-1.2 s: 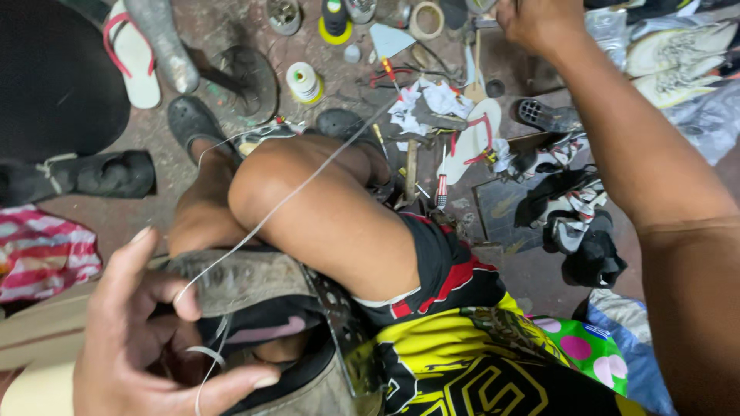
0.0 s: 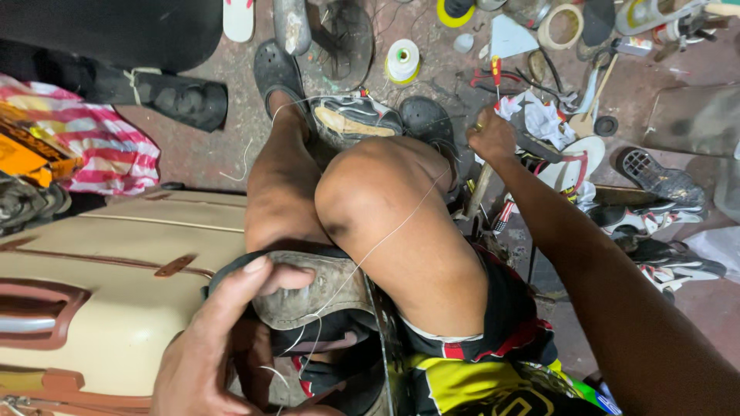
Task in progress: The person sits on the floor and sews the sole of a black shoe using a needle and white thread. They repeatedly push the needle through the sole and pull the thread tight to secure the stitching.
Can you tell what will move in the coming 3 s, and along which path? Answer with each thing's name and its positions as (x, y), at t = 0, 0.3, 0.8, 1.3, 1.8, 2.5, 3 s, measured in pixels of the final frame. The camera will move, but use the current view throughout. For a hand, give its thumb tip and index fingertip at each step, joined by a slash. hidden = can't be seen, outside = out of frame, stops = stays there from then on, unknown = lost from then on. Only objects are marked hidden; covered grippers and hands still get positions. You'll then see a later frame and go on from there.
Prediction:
black shoe with worn gray sole: (330, 335) (333, 359) (331, 383) (321, 386) (325, 332) (323, 342) (327, 352)
wooden-handled sewing awl: (478, 127) (512, 145) (397, 331) (354, 331) (406, 298) (383, 297) (420, 296)
white sewing thread: (364, 257) (365, 281) (363, 302) (349, 305) (353, 264) (338, 273) (361, 277)
left hand: (327, 405)/(252, 259) outside/(265, 252) outside/(248, 259) outside/(235, 272) (267, 313)/(256, 302) (185, 323)/(184, 339) (291, 330)/(289, 317)
right hand: (472, 127)/(486, 113) (523, 143)/(510, 133) (405, 340)/(396, 329) (362, 342)/(355, 333) (379, 353)/(371, 262) (342, 337)/(340, 270) (407, 341)/(391, 240)

